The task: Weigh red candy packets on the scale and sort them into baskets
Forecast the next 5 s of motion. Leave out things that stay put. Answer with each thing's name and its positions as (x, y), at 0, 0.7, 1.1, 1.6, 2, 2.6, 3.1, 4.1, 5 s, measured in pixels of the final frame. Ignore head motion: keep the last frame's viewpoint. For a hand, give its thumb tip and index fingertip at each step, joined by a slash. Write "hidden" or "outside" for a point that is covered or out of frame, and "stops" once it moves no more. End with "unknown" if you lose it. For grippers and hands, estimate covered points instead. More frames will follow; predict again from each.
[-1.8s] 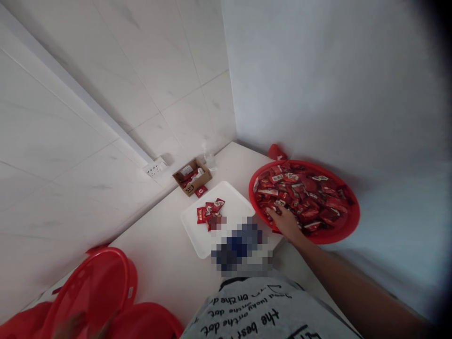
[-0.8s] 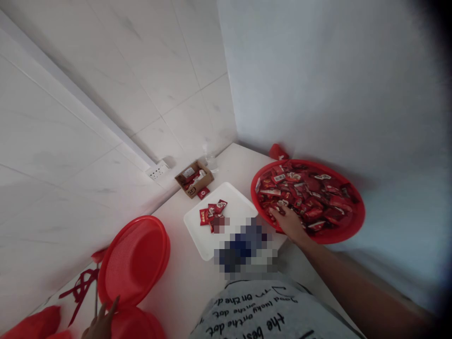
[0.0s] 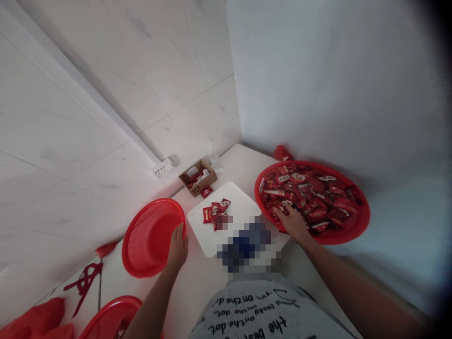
small bunch of red candy packets: (208, 216) (214, 220) (174, 219) (158, 248) stops
handful of red candy packets: (221, 212) (221, 212) (221, 212) (221, 212) (229, 202) (211, 216) (172, 240) (166, 241) (166, 241)
handful of red and orange candy packets: hidden hidden hidden hidden hidden hidden hidden (232, 217) (222, 220)
left hand: (187, 235)/(183, 224) (218, 224)/(218, 215) (179, 218)/(177, 211) (213, 223)/(207, 209) (232, 212)/(228, 199) (211, 213)/(211, 209) (174, 228)/(169, 225) (226, 237)/(218, 220) (227, 248)/(225, 233)
right hand: (275, 209)/(276, 208) (276, 208)/(276, 205) (276, 207)/(276, 206) (276, 207)/(276, 204) (277, 206)/(276, 203) (277, 207)/(276, 204) (276, 208)/(276, 206) (235, 223)/(230, 214) (273, 213)/(267, 203)

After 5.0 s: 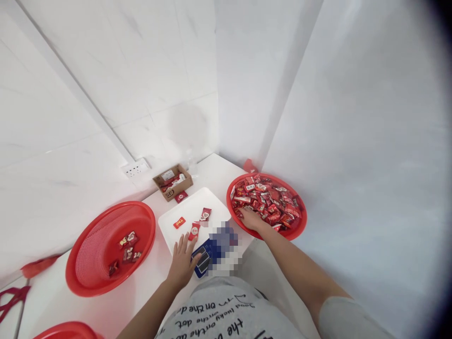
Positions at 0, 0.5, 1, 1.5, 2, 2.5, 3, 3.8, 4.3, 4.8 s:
handful of red and orange candy packets: (196, 224) (196, 224) (196, 224) (196, 224) (196, 224) (196, 224) (196, 224) (191, 215) (189, 220) (187, 224)
few red candy packets: hidden hidden (242, 201) (209, 208) (210, 216) (198, 214) (204, 217) (206, 216) (201, 219) (198, 220)
left hand: (197, 253)/(196, 237) (184, 271)/(183, 256) (182, 269)/(181, 257) (180, 273)/(179, 259) (181, 271)/(180, 258) (183, 269)/(182, 256) (190, 246)/(185, 231) (209, 214)/(200, 206) (203, 215)/(193, 208) (204, 225)/(200, 211)
right hand: (241, 217)/(236, 209) (240, 211)/(237, 209) (237, 202)/(237, 198) (206, 207)/(206, 202) (209, 217)/(207, 207) (199, 220)/(194, 211) (239, 212)/(239, 206) (243, 216)/(243, 212) stops

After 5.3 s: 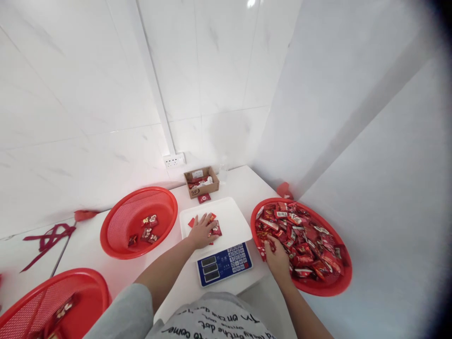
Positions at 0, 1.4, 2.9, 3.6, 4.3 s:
red polka-dot candy packet: (268, 247) (267, 248) (212, 277) (228, 226) (194, 259)
left hand: (219, 236)/(218, 222) (150, 267)/(144, 255) (211, 267)/(216, 288) (209, 258)/(208, 263) (191, 251)/(192, 255)
right hand: (267, 242)/(266, 236) (265, 243)/(266, 237) (209, 261)/(214, 284) (231, 225)/(230, 234) (204, 244)/(199, 234)

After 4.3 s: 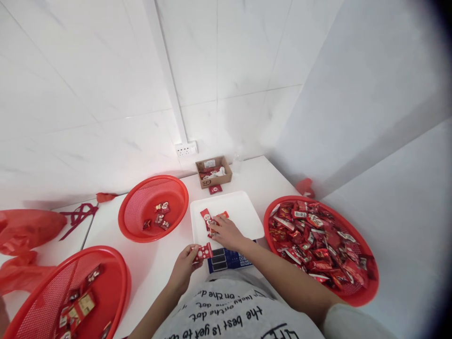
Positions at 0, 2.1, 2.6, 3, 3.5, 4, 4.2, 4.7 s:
red polka-dot candy packet: (203, 253) hidden hidden hidden (191, 273) (220, 291) (227, 289) (220, 273)
dark-framed eyeglasses: hidden hidden hidden (223, 265) (216, 259) (236, 263) (249, 259) (269, 213)

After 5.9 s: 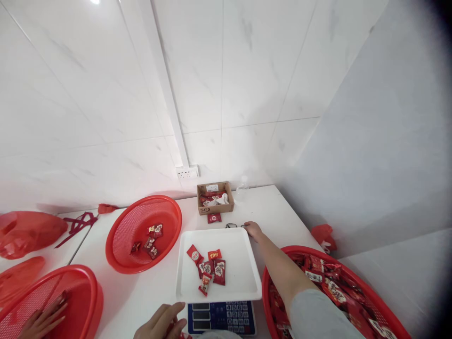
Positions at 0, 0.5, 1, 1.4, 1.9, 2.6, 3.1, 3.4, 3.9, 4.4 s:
few red candy packets: (219, 272) (219, 272) (219, 272) (219, 272) (219, 272) (219, 272) (219, 272) (219, 272) (219, 269) (216, 264)
red polka-dot candy packet: hidden outside outside outside outside outside (197, 330) (241, 305) (270, 320) (271, 313)
dark-framed eyeglasses: (237, 227) (235, 226) (233, 226) (236, 225) (254, 244) hidden hidden hidden hidden hidden
right hand: (242, 220)/(243, 219) (242, 228)/(242, 229) (241, 232)/(244, 232) (247, 236)/(242, 227) (247, 239)/(249, 237) (248, 233)/(248, 230) outside/(188, 322) (232, 309)/(234, 301) (263, 320)/(264, 308) (264, 314)/(264, 304)

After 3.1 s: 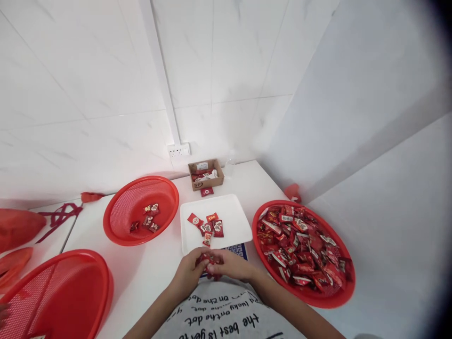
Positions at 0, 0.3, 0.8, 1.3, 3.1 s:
red polka-dot candy packet: (210, 263) (239, 244) (260, 249) (261, 245) (274, 252)
left hand: (205, 260)/(211, 251) (206, 247)/(206, 229) (220, 233)/(214, 213) (218, 228)/(217, 214) (117, 228)/(98, 221)
right hand: (209, 268)/(201, 260) (233, 247)/(233, 244) (256, 250)/(255, 245) (256, 246)/(255, 242) (266, 251)/(272, 250)

